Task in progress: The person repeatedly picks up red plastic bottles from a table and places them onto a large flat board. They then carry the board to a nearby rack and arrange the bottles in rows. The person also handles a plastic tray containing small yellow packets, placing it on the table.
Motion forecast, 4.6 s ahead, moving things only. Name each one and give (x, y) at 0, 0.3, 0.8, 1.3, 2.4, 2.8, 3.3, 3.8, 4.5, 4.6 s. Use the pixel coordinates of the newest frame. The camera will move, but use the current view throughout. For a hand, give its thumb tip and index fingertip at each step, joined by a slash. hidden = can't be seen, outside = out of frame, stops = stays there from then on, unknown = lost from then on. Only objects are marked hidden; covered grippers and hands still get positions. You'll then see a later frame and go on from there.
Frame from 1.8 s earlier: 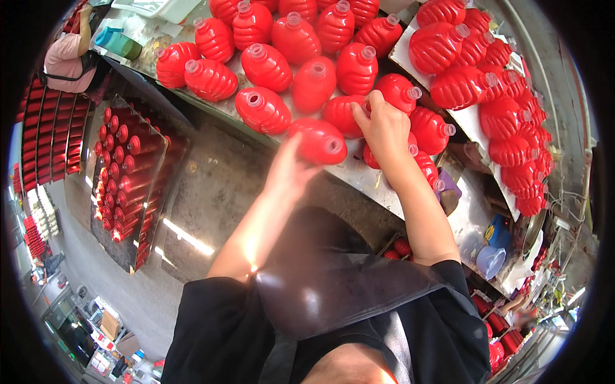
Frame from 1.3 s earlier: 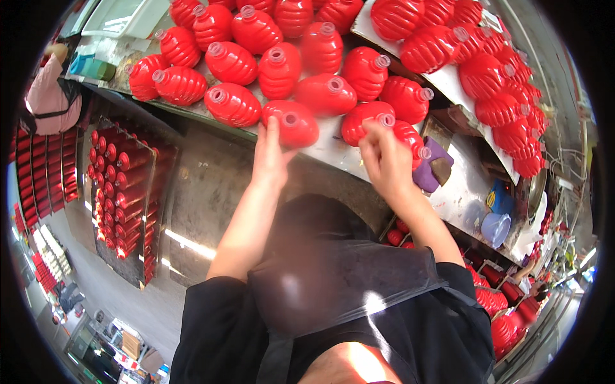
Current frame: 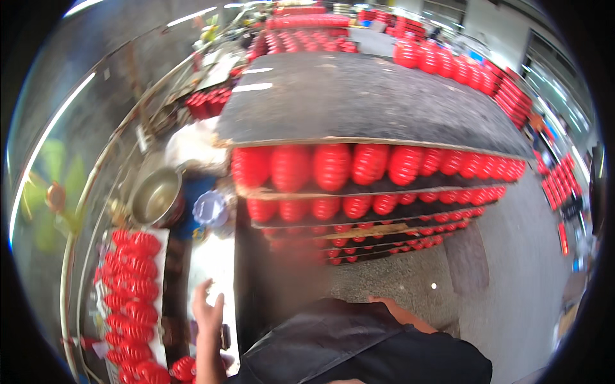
left hand: (221, 295)/(210, 280) (275, 190)/(260, 151) (354, 132)/(351, 126) (331, 137)/(324, 130) (307, 165)/(306, 158) (311, 161)/(312, 156) (308, 160)/(308, 157) (309, 160)/(310, 156) (316, 157)/(314, 155) (318, 157)/(316, 156)
right hand: (369, 304)/(371, 303) (387, 327)/(388, 325) (404, 369)/(402, 371) (524, 264)/(527, 259) (481, 71)/(482, 61) (480, 65)/(483, 59) (476, 56)/(477, 53) (474, 59)/(475, 58) (464, 60)/(460, 54) (465, 61)/(463, 59)

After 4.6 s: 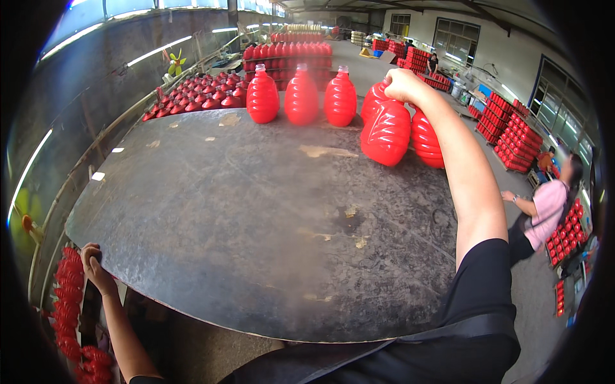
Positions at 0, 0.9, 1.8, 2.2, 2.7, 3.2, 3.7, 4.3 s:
bunch of red plastic bottles: (398, 129) (405, 189) (409, 190) stops
bunch of red plastic bottles: (301, 99) (301, 99) (304, 102) (305, 105) (322, 111) (323, 108) (317, 110) (305, 116)
left hand: (95, 255)/(97, 253) (258, 68)/(251, 50) (312, 74)/(307, 65) (313, 67)/(307, 62) (326, 78)/(332, 73) (333, 78)/(342, 65) (323, 80)/(316, 76) (308, 81)/(309, 75)
right hand: (390, 91)/(390, 88) (419, 137)/(419, 124) (413, 141)/(417, 125) stops

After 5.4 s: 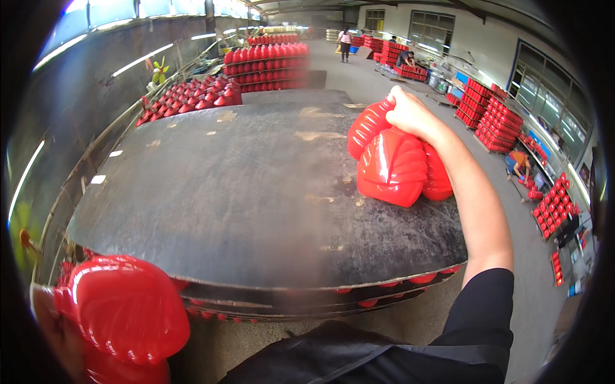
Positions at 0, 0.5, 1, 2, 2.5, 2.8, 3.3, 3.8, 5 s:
bunch of red plastic bottles: (394, 158) (254, 240) (73, 327) (143, 341) (126, 334) (109, 348) (81, 353) stops
bunch of red plastic bottles: (123, 322) outside outside outside outside outside outside outside outside
left hand: (59, 299)/(57, 291) outside outside outside outside outside outside outside outside

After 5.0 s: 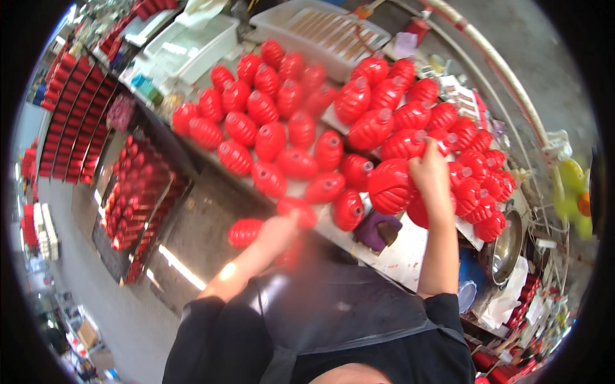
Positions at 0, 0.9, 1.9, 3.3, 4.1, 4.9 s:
bunch of red plastic bottles: (402, 180) (396, 261) (398, 299) (412, 284) (410, 287) (393, 293)
bunch of red plastic bottles: (277, 232) (266, 227) (281, 114) (282, 117) (266, 78) (280, 83)
left hand: (292, 228)/(290, 218) (267, 224)/(267, 212) (293, 72)/(284, 76) (276, 89)/(281, 76) (240, 39)/(240, 46) (261, 49)/(261, 56)
right hand: (420, 159)/(427, 141) (423, 248)/(423, 248) (412, 314)/(412, 312) (424, 302)/(423, 301) (419, 307)/(419, 307) (400, 313)/(400, 312)

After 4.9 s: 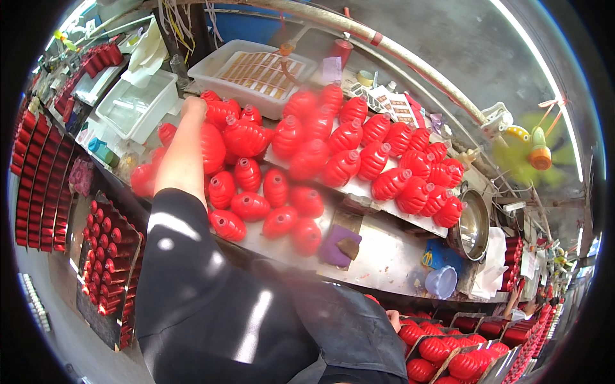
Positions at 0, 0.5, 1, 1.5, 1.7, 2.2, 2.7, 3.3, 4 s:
bunch of red plastic bottles: (372, 300) (365, 287) (357, 284) (373, 294) (381, 292) (406, 269) (411, 262) (411, 264) (421, 246)
red ribbed plastic bottle: (341, 168) (341, 168) (341, 168) (341, 168) (341, 168) (341, 168) (341, 168) (376, 180) (379, 162)
left hand: (200, 102)/(201, 109) (202, 101)/(200, 107) (193, 110)/(196, 111) (186, 128)/(187, 123) (185, 147)/(187, 142) (210, 185)/(214, 181) (293, 208)/(297, 204) (395, 176)/(398, 164) (405, 157)/(403, 141)
right hand: (385, 315)/(385, 314) (381, 302)/(381, 302) (384, 287)/(383, 288) (397, 287)/(396, 287) (403, 283)/(403, 285) (427, 253)/(427, 262) (428, 247)/(431, 253) (423, 256)/(425, 254) (426, 242)/(428, 237)

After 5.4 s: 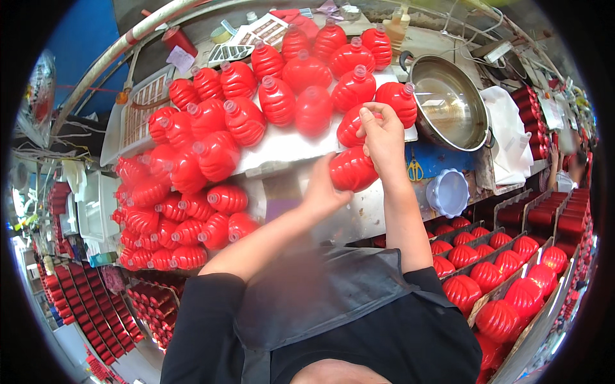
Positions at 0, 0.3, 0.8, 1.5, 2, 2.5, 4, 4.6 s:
bunch of red plastic bottles: (354, 154) (331, 147) (313, 126) (325, 127) stops
left hand: (345, 183)/(330, 153) (334, 176)/(307, 145) (322, 158)/(300, 129) (276, 230)/(277, 216) (224, 274)/(219, 265) (216, 295)/(212, 289) (246, 234)/(248, 221) (228, 251)/(228, 240)
right hand: (361, 108)/(363, 105) (319, 97)/(318, 98) (306, 104)/(306, 100) (345, 157)/(354, 137) (309, 220)/(305, 201) (310, 214)/(307, 200) (294, 219)/(295, 205) (299, 213)/(304, 204)

